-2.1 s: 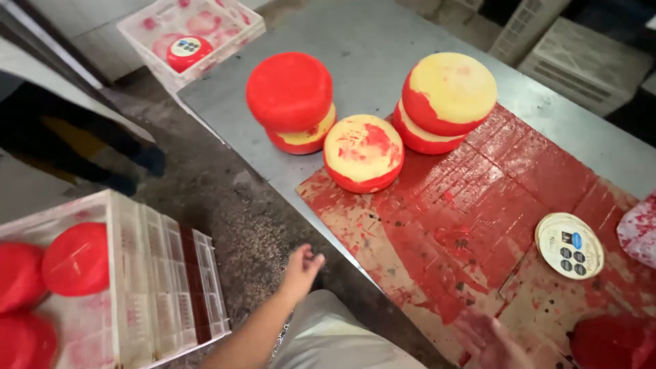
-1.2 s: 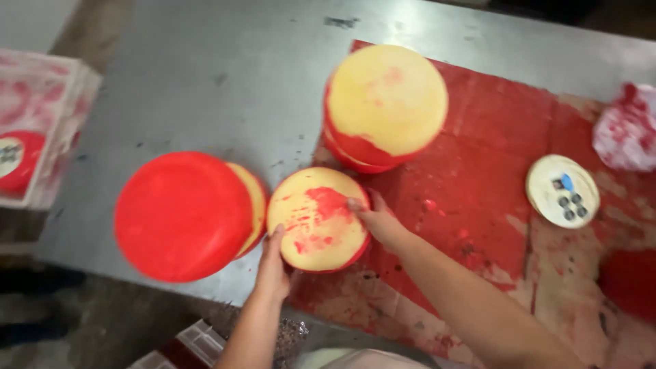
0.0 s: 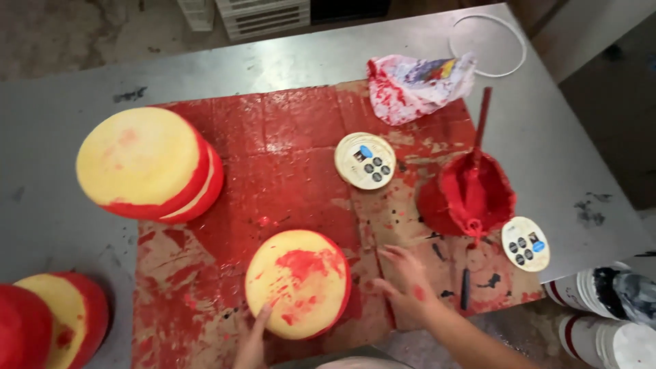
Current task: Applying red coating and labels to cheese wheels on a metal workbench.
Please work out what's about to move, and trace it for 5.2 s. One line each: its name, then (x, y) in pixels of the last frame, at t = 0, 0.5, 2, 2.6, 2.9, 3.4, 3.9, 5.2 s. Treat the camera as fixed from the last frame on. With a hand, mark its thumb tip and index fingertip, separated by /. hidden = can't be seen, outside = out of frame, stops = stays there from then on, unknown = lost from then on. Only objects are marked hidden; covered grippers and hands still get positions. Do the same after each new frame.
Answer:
small paint roller with black handle: (474, 234) (464, 230) (477, 196) (485, 198) (490, 199) (498, 198) (491, 198) (479, 215)
left hand: (267, 307)/(251, 300) (312, 325)/(287, 299) (316, 343)/(290, 303) (316, 347)/(292, 305) (315, 348)/(292, 305) (318, 346)/(293, 304) (316, 347)/(292, 305) (313, 346)/(289, 303)
right hand: (374, 281)/(380, 252) (454, 273)/(462, 264) (488, 192)/(486, 199) (519, 219)/(513, 213) (519, 217)/(516, 211) (537, 229)/(530, 222) (530, 225)/(525, 217) (515, 250)/(511, 235)

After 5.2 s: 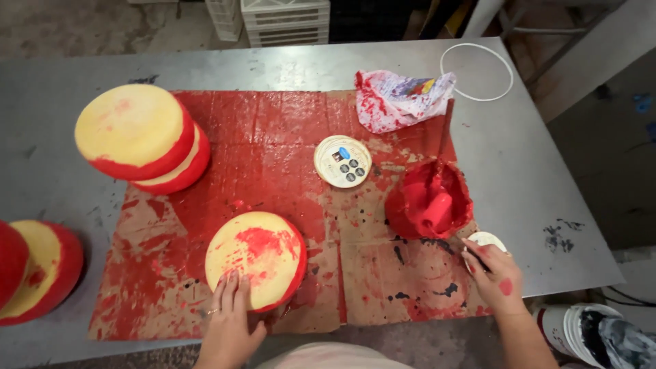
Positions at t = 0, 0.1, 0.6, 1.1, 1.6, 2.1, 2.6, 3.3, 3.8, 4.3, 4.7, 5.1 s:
small paint roller with black handle: (435, 218) (432, 218) (440, 208) (437, 198) (277, 225) (292, 235) (305, 237) (311, 239) (309, 290) (315, 254) (277, 324) (313, 246)
left hand: (261, 324)/(244, 278) (263, 324)/(244, 279) (264, 321)/(248, 279) (265, 326)/(250, 278) (226, 368)/(216, 327) (196, 366)/(178, 333) (202, 356)/(174, 315) (185, 345)/(171, 314) (181, 356)/(168, 315) (178, 358)/(169, 315) (181, 358)/(173, 312) (184, 353)/(177, 311)
right hand: (466, 255)/(463, 240) (465, 254)/(461, 240) (469, 243)/(468, 231) (458, 244)/(459, 231) (314, 259)/(304, 240) (325, 262)/(318, 250) (338, 257)/(333, 252) (333, 276)/(326, 260) (327, 332)/(320, 321) (329, 295)/(323, 285) (303, 367)/(295, 355) (323, 287)/(321, 273)

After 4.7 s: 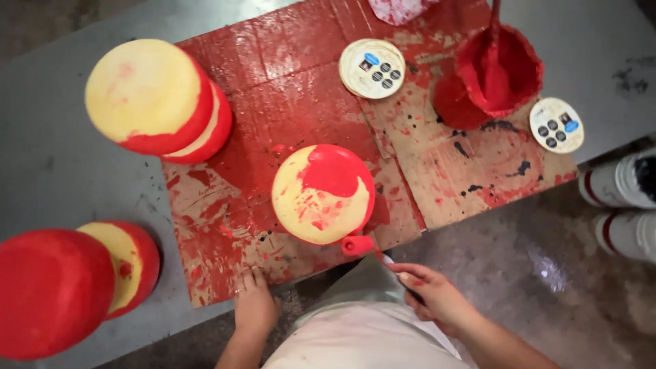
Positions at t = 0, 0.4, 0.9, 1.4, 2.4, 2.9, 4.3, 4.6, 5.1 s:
small paint roller with black handle: (362, 246) (373, 164) (344, 174) (341, 205) (365, 231) (333, 233) (358, 226) (316, 187) (318, 186)
left hand: (276, 302)/(253, 267) (277, 298)/(257, 265) (276, 293)/(258, 266) (277, 290)/(259, 266) (280, 294)/(259, 266) (280, 292)/(260, 266) (283, 294)/(260, 265) (280, 290)/(259, 266) (281, 289)/(258, 265)
right hand: (402, 274)/(389, 267) (397, 200)/(389, 188) (375, 205)/(367, 191) (377, 237)/(361, 218) (411, 256)/(396, 241) (365, 258)/(357, 263) (398, 250)/(392, 260) (347, 207)/(349, 219) (359, 207)/(349, 200)

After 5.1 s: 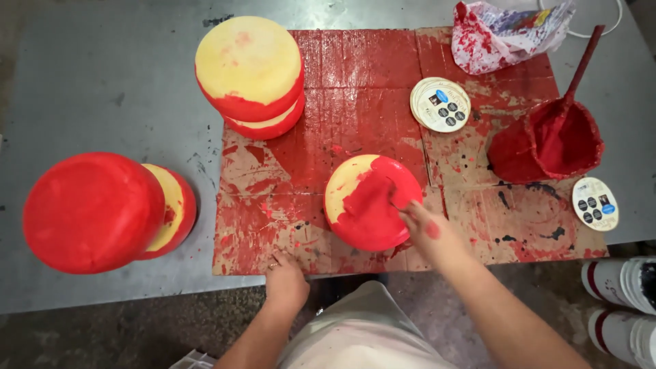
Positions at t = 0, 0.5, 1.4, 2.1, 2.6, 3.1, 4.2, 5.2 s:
small paint roller with black handle: (375, 191) (440, 225) (361, 153) (326, 172) (354, 150) (369, 171) (325, 208) (327, 211)
left hand: (297, 281)/(282, 250) (297, 278)/(282, 251) (299, 276)/(283, 252) (311, 276)/(285, 253) (316, 274)/(285, 253) (317, 273)/(286, 251) (304, 269)/(290, 249) (300, 273)/(287, 252)
right hand: (411, 220)/(400, 212) (461, 267)/(454, 254) (389, 171)/(385, 167) (364, 152)/(351, 160) (403, 133)/(382, 142) (422, 173)/(392, 163) (384, 220)/(346, 207) (347, 241)/(342, 257)

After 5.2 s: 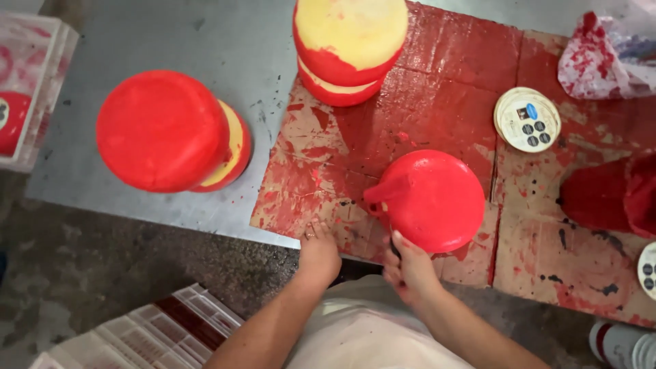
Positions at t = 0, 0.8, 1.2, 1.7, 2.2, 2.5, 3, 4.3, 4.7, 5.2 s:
small paint roller with black handle: (384, 196) (412, 240) (395, 237) (473, 249) (461, 251) (533, 206) (398, 221) (472, 259) (388, 216) (438, 201)
right hand: (396, 231)/(387, 245) (425, 286)/(417, 296) (414, 279)/(407, 285) (491, 294)/(476, 300) (491, 296)/(474, 302) (557, 257)/(547, 252) (438, 206)/(433, 196) (494, 292)/(493, 297) (409, 255)/(406, 269) (465, 239)/(458, 223)

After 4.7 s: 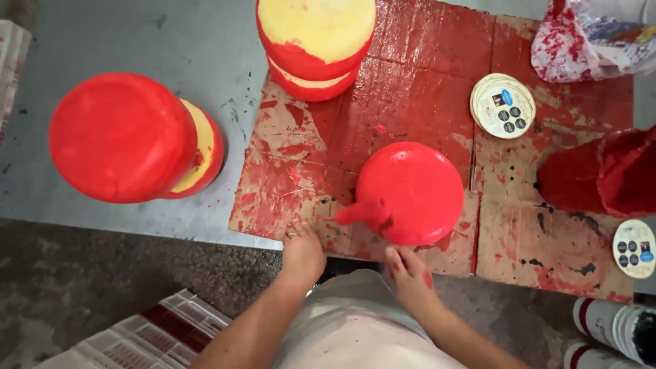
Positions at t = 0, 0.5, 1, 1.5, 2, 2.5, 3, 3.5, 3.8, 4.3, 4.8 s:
small paint roller with black handle: (367, 213) (416, 196) (413, 154) (432, 189) (463, 240) (639, 204) (585, 208) (611, 207) stops
round printed cheese label: (503, 106) (503, 106) (503, 106) (503, 106) (503, 106) (503, 106) (503, 106) (503, 106) (503, 106) (503, 110) (461, 192)
left hand: (312, 245)/(303, 222) (310, 247)/(304, 223) (310, 245)/(305, 223) (312, 245)/(303, 222) (312, 248)/(301, 220) (310, 250)/(296, 219) (312, 251)/(290, 222) (312, 248)/(291, 221) (322, 276)/(306, 242) (327, 285)/(311, 255) (380, 226)/(383, 218)
right hand: (390, 251)/(388, 266) (443, 233)/(436, 217) (446, 188)/(433, 174) (479, 232)/(465, 207) (503, 291)/(499, 273) (597, 237)/(601, 231) (543, 231)/(546, 228) (513, 174)/(526, 156) (482, 143)/(494, 111) (501, 130)/(504, 117) (479, 225)/(476, 228)

